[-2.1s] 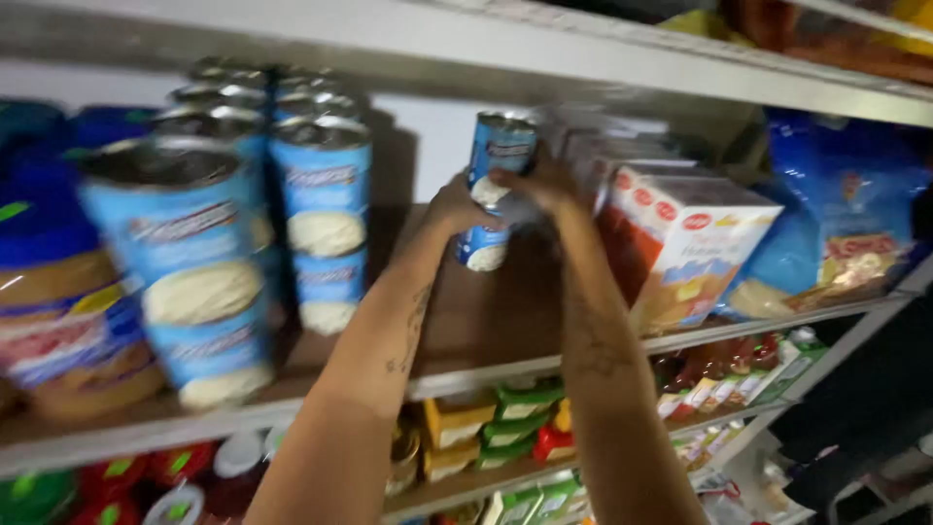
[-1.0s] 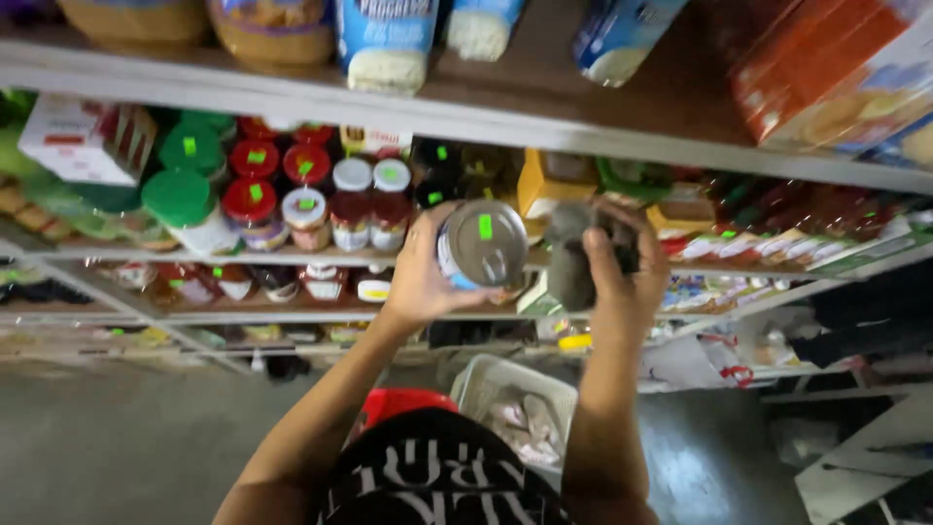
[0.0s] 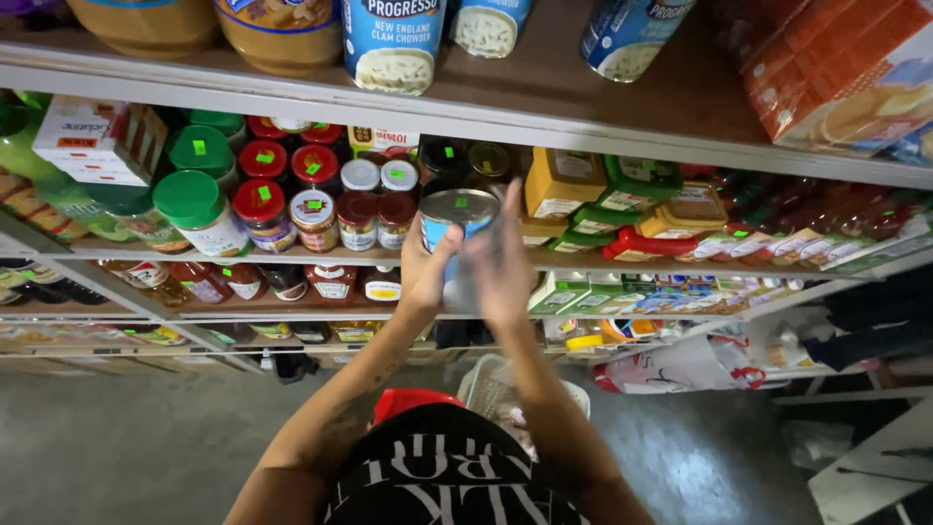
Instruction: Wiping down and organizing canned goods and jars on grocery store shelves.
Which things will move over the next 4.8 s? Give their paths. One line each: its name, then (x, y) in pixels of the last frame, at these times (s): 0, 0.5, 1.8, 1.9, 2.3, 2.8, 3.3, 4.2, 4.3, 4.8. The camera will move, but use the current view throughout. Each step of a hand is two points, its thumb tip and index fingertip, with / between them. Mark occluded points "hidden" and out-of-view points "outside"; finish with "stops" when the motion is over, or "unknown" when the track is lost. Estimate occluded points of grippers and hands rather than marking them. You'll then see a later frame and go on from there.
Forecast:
blue Progresso soup can: (456, 233) (462, 244) (487, 219) (473, 212) (479, 242) (465, 237) (460, 219) (563, 157) (606, 84) outside
gray cleaning cloth: (478, 270) (499, 240) (523, 260) (493, 259) (523, 266) (506, 224) (475, 262) (559, 259) (579, 201) (542, 102)
left hand: (457, 231)/(451, 204) (456, 223)/(460, 208) (491, 213)/(452, 168) (498, 218)/(457, 181) (466, 226)/(473, 195) (443, 206)/(461, 199) (470, 222)/(458, 187) (575, 245)/(553, 56) (610, 193)/outside (525, 40)/outside
right hand: (476, 233)/(491, 204) (504, 217)/(497, 201) (524, 229)/(505, 227) (510, 226)/(505, 209) (514, 213)/(486, 209) (521, 202)/(514, 173) (495, 222)/(507, 195) (538, 235)/(579, 161) (559, 157)/(618, 73) (492, 74)/(524, 5)

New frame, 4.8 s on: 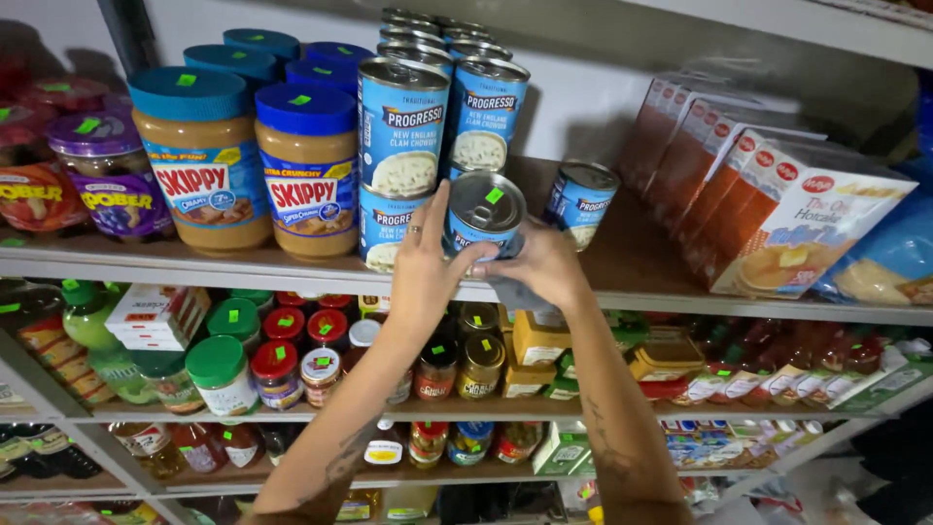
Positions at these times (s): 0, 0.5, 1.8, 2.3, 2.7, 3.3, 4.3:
blue Progresso soup can: (483, 222) (474, 224) (482, 250) stops
blue Progresso soup can: (579, 204) (579, 204) (581, 380) (468, 397) (462, 401) (464, 392) (472, 404)
gray cleaning cloth: (518, 289) (520, 287) (598, 359) (474, 424) (474, 424) (501, 421) (513, 431)
left hand: (496, 253)/(441, 185) (485, 247)/(453, 202) (594, 443)/(563, 326) (463, 392)/(457, 370) (456, 388)/(442, 376) (468, 384)/(459, 362) (443, 381)/(455, 365)
right hand: (477, 273)/(496, 226) (483, 267)/(483, 243) (599, 347)/(601, 309) (468, 411)/(485, 368) (434, 430)/(491, 379) (510, 392)/(499, 369) (515, 406)/(501, 388)

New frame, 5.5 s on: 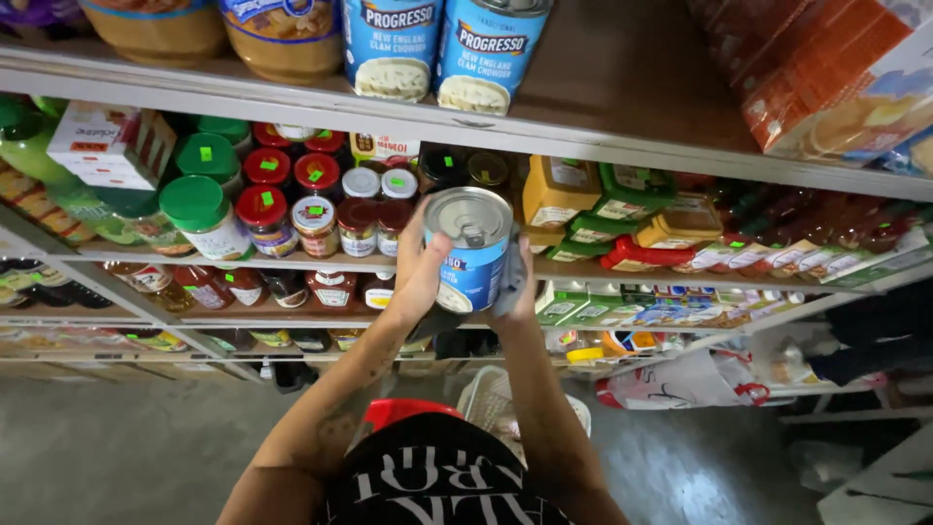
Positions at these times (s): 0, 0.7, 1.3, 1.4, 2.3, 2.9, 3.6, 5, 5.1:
blue Progresso soup can: (466, 251) (465, 251) (468, 245) (473, 239) (466, 234) (479, 247) (478, 248) (479, 235) (482, 225)
gray cleaning cloth: (510, 280) (500, 292) (506, 284) (500, 277) (513, 254) (500, 294) (510, 284) (509, 265) (512, 261)
left hand: (448, 235)/(446, 192) (437, 227)/(432, 193) (432, 216)/(449, 201) (448, 211)/(448, 190) (398, 207)/(462, 201) (449, 213)/(457, 201) (443, 210)/(461, 205) (446, 221)/(453, 197) (472, 227)/(457, 191)
right hand: (524, 233)/(485, 222) (511, 245)/(489, 223) (518, 236)/(488, 226) (509, 250)/(496, 225) (525, 233)/(517, 211) (527, 238)/(491, 227) (528, 246)/(500, 219) (515, 250)/(496, 233) (519, 255)/(511, 236)

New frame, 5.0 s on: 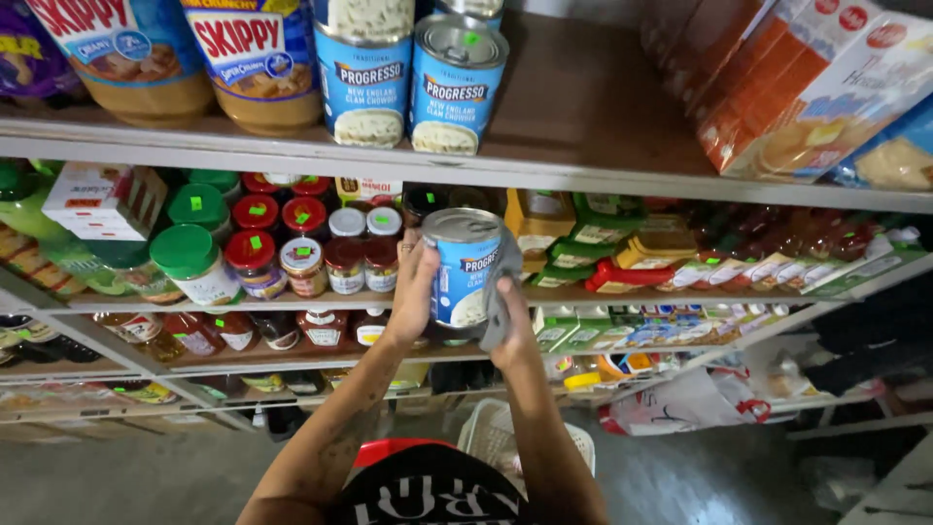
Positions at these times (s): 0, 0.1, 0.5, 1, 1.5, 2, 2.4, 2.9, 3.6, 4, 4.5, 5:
blue Progresso soup can: (464, 268) (466, 259) (523, 113) outside outside outside stops
gray cleaning cloth: (500, 295) (502, 291) (554, 205) (519, 41) (511, 105) (513, 107) (534, 101) (551, 83) (534, 31) (507, 69) (519, 116) (523, 116)
left hand: (434, 257)/(441, 233) (458, 261)/(444, 228) (529, 175)/(455, 38) outside (444, 51)/outside (446, 68)/(415, 11) (540, 157)/(541, 153) (614, 131)/(618, 109) (561, 46)/(550, 16) (504, 84)/(489, 59) (476, 118)/(402, 89) (407, 89)/(322, 56)
right hand: (504, 280)/(486, 265) (508, 285)/(500, 267) (501, 214)/(583, 105) (507, 26)/outside (492, 63)/(499, 28) (523, 49)/(527, 32) (549, 156)/(545, 155) (547, 109)/(526, 107) (542, 90)/(551, 49) (505, 83)/(499, 55) (483, 85)/(477, 71) (497, 94)/(494, 39)

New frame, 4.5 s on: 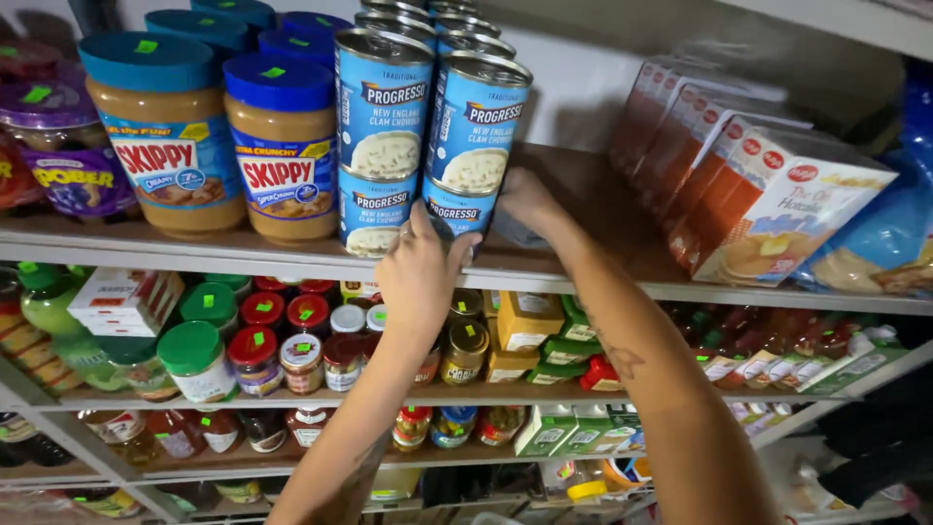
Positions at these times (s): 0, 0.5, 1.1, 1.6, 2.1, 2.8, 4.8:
gray cleaning cloth: (515, 226) (521, 231) (517, 237) (514, 231) (523, 224) (611, 224) (518, 446)
left hand: (480, 233)/(414, 206) (420, 209)/(348, 181) (416, 213)/(341, 173) (365, 184)/(269, 148) (361, 182)/(282, 142) (590, 211)/(592, 174) (403, 437)/(392, 429)
right hand: (483, 199)/(477, 187) (498, 213)/(495, 167) (481, 225)/(483, 166) (487, 214)/(490, 161) (504, 215)/(508, 159) (613, 226)/(609, 224) (519, 449)/(526, 445)

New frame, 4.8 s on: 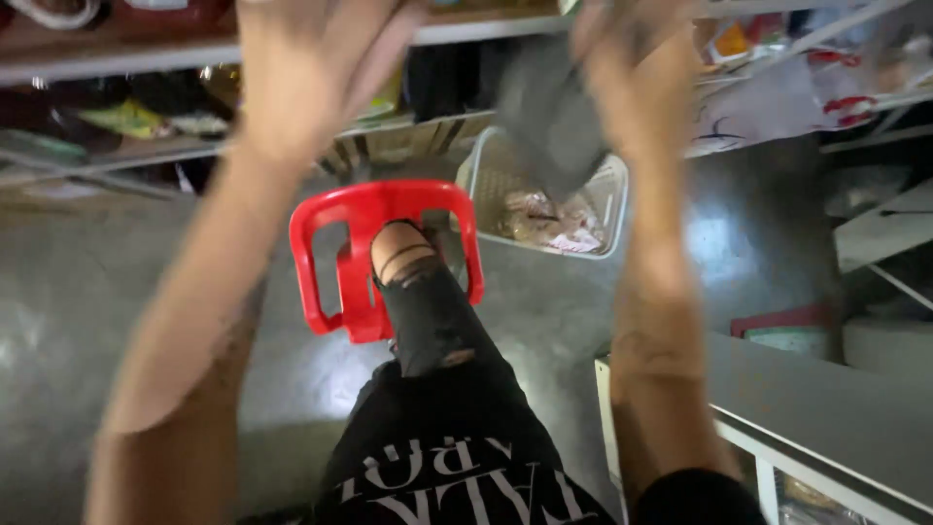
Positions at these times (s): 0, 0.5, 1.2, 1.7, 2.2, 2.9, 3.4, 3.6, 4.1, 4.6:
gray cleaning cloth: (554, 114) (488, 330) (390, 199) (372, 203) (546, 270) (551, 287) (552, 298) (567, 304) (566, 288) (466, 253)
red plastic chair: (383, 260) (397, 271) (327, 257) (308, 225) (250, 236) stops
white plastic basket with wrapped packages: (547, 197) (547, 197) (547, 197) (547, 197) (508, 210) (506, 214) (497, 224) (497, 225) (426, 215) (293, 229)
left hand: (369, 104)/(351, 94) (322, 300)/(300, 288) (294, 335)/(294, 340) (325, 314)/(327, 312) (380, 266)/(374, 259) (414, 217)/(404, 209) (409, 222)/(404, 220) (419, 212)/(406, 216) (343, 217)/(329, 232) (226, 239)/(215, 251)
right hand: (556, 117)/(567, 112) (488, 308)/(504, 289) (393, 195)/(399, 174) (381, 187)/(385, 159) (575, 254)/(587, 242) (569, 264)/(578, 265) (576, 269)/(579, 268) (591, 277)/(592, 277) (585, 253)/(589, 250) (480, 214)/(481, 207)

